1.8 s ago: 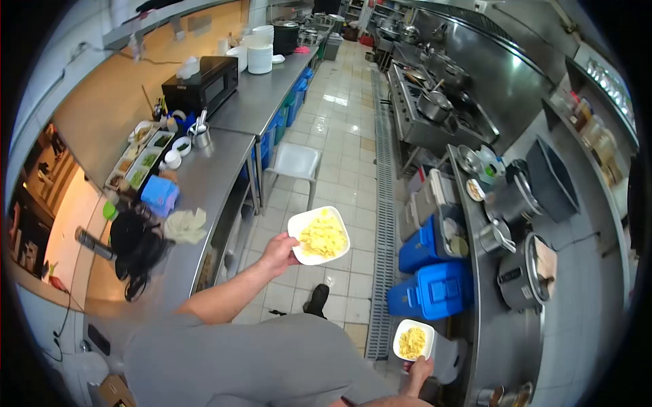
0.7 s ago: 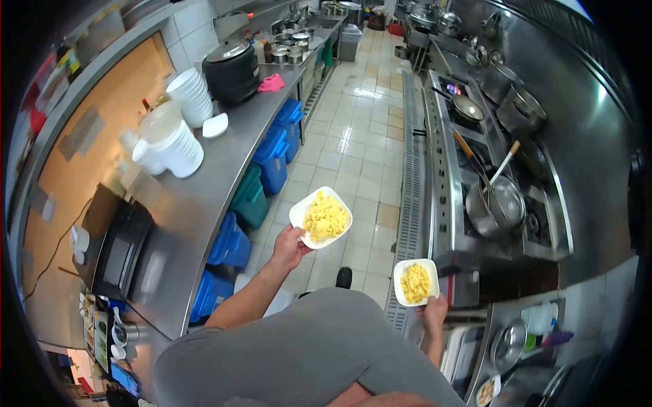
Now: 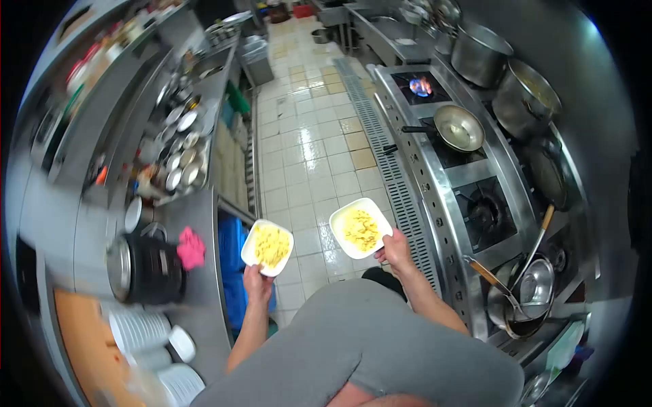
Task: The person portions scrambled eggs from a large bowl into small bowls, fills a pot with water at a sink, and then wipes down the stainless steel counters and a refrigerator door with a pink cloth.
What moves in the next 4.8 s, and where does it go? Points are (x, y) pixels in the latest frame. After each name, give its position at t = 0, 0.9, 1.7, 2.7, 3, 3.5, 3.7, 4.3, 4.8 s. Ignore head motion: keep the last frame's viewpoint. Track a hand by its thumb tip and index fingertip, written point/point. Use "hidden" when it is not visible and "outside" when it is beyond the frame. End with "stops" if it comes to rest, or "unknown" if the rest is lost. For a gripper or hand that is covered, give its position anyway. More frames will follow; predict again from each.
white square bowl of scrambled eggs: (268, 247) (232, 78) (212, 36) (201, 45) (201, 45) (201, 45) hidden hidden hidden
white square bowl of scrambled eggs: (361, 228) (311, 47) (254, 19) (201, 34) (201, 48) hidden hidden hidden hidden
left hand: (261, 262)/(259, 250) (229, 85)/(228, 84) (211, 39)/(210, 41) (204, 35)/(203, 39) (244, 37)/(242, 40) (318, 23)/(320, 24) (300, 22)/(304, 25) (334, 6)/(336, 8) outside
right hand: (385, 235)/(378, 230) (321, 44)/(319, 46) (260, 16)/(259, 18) (204, 32)/(204, 33) (203, 45)/(204, 46) (208, 28)/(207, 30) (244, 22)/(244, 24) (332, 12)/(331, 15) outside/(373, 0)

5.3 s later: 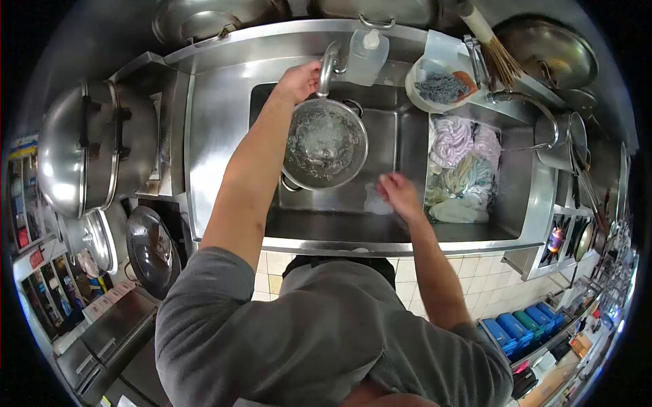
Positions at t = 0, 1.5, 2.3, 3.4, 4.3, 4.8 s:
steel stockpot with two handles: (323, 144) (354, 193) (457, 220) (552, 262) (571, 251) (571, 251)
left hand: (320, 59)/(325, 64) (255, 187)/(267, 196) (467, 299)/(472, 289) (566, 240)/(547, 228) (585, 235)/(579, 229) (531, 130)/(522, 130)
right hand: (383, 176)/(380, 180) (427, 172)/(412, 174) (489, 184)/(482, 182) (573, 288)/(567, 287) (580, 283)/(578, 276) (544, 269)/(538, 275)

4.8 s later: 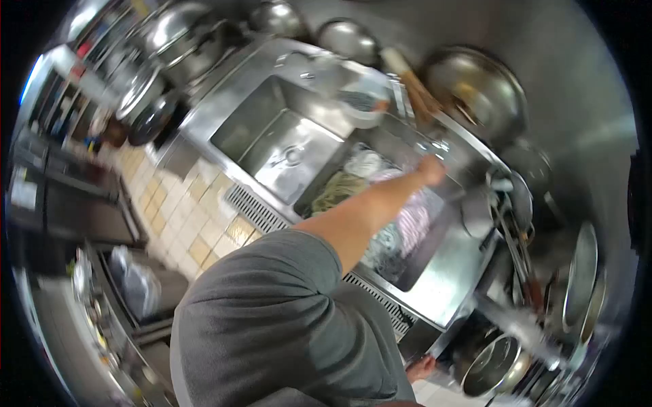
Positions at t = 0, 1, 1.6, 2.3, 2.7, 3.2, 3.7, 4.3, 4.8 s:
left hand: (444, 168)/(436, 168) (231, 380)/(233, 379) (123, 276)/(125, 278) (99, 204)/(101, 206) (109, 194)/(111, 194) (124, 165)/(126, 165) (154, 205)/(153, 205) (205, 255)/(206, 252) (199, 352)/(206, 352)
right hand: (431, 351)/(422, 357) (386, 161)/(379, 163) (147, 182)/(150, 181) (116, 178)/(119, 177) (133, 210)/(137, 212) (131, 284)/(130, 284) (142, 310)/(146, 317) (143, 343)/(147, 343) outside

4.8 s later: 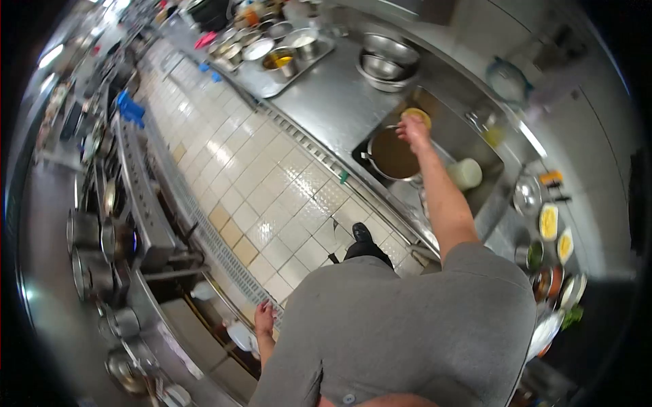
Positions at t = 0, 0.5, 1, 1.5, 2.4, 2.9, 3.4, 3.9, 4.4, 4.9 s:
tall steel pot with a ladle: (394, 154) (394, 154) (398, 151) (403, 152) (422, 147) (423, 151) (414, 164) (414, 171) (419, 171) (428, 152)
left hand: (270, 303)/(268, 298) (315, 341)/(321, 346) (224, 279)/(226, 279) (283, 236)/(285, 233) (275, 219)/(272, 217) (278, 237)/(277, 235) (273, 231)/(273, 226) (280, 218)/(277, 216) (291, 224)/(286, 222) (310, 203)/(308, 194)
right hand: (405, 116)/(402, 121) (379, 183)/(373, 169) (373, 157)/(376, 151) (384, 169)/(384, 169) (419, 147)/(422, 147) (419, 147)/(422, 151) (434, 166)/(435, 163) (435, 172)/(433, 172) (447, 186)/(442, 180) (463, 155)/(458, 152)

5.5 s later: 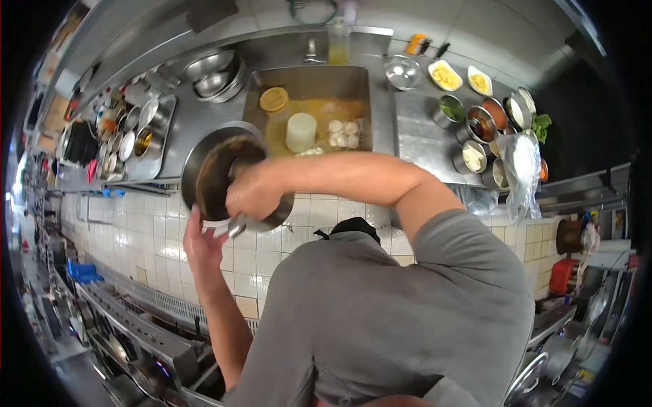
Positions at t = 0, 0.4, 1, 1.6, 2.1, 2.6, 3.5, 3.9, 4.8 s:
tall steel pot with a ladle: (234, 177) (250, 267) (294, 373) outside outside outside stops
small shiny steel bowl: (403, 72) (403, 72) (382, 67) (232, 278) outside outside hidden hidden hidden
left hand: (195, 208)/(206, 203) (254, 297)/(256, 294) (324, 405)/(324, 404) outside outside outside outside (318, 395)/(324, 389) (279, 368)/(280, 360)
right hand: (256, 209)/(250, 210) (351, 109)/(348, 112) (367, 79)/(364, 76) (247, 265)/(249, 269) outside outside outside (258, 400)/(257, 398) outside

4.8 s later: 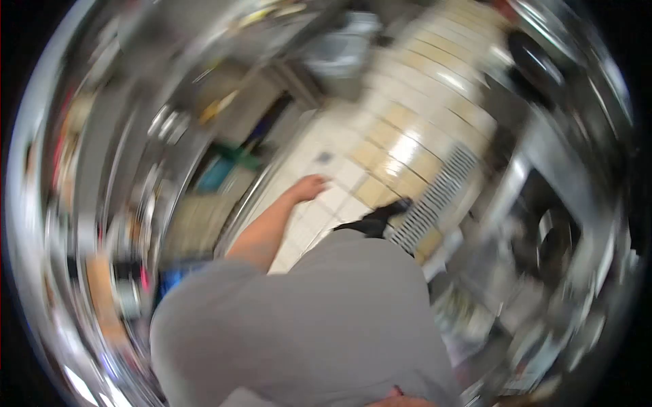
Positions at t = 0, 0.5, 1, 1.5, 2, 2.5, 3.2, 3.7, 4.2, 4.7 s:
pink cloth: (148, 276) (148, 276) (148, 276) (148, 276) (148, 276) (148, 276) (143, 268) (157, 269) (150, 218) (154, 166)
left hand: (326, 187)/(324, 184) (342, 162)/(345, 160) (442, 194)/(441, 192) (365, 301)/(369, 296) (263, 296)/(268, 295) (201, 299)/(206, 300) (145, 268)/(143, 271) (153, 264)/(155, 263) (137, 216)/(142, 210) (145, 168)/(147, 165)
right hand: (473, 353)/(470, 350) (414, 328)/(418, 328) (419, 400)/(422, 400) (226, 206)/(228, 205) (236, 160)/(240, 158) (215, 196)/(220, 197) (239, 231)/(244, 234) (223, 225)/(227, 227) (167, 125)/(173, 125) (179, 111)/(181, 109)

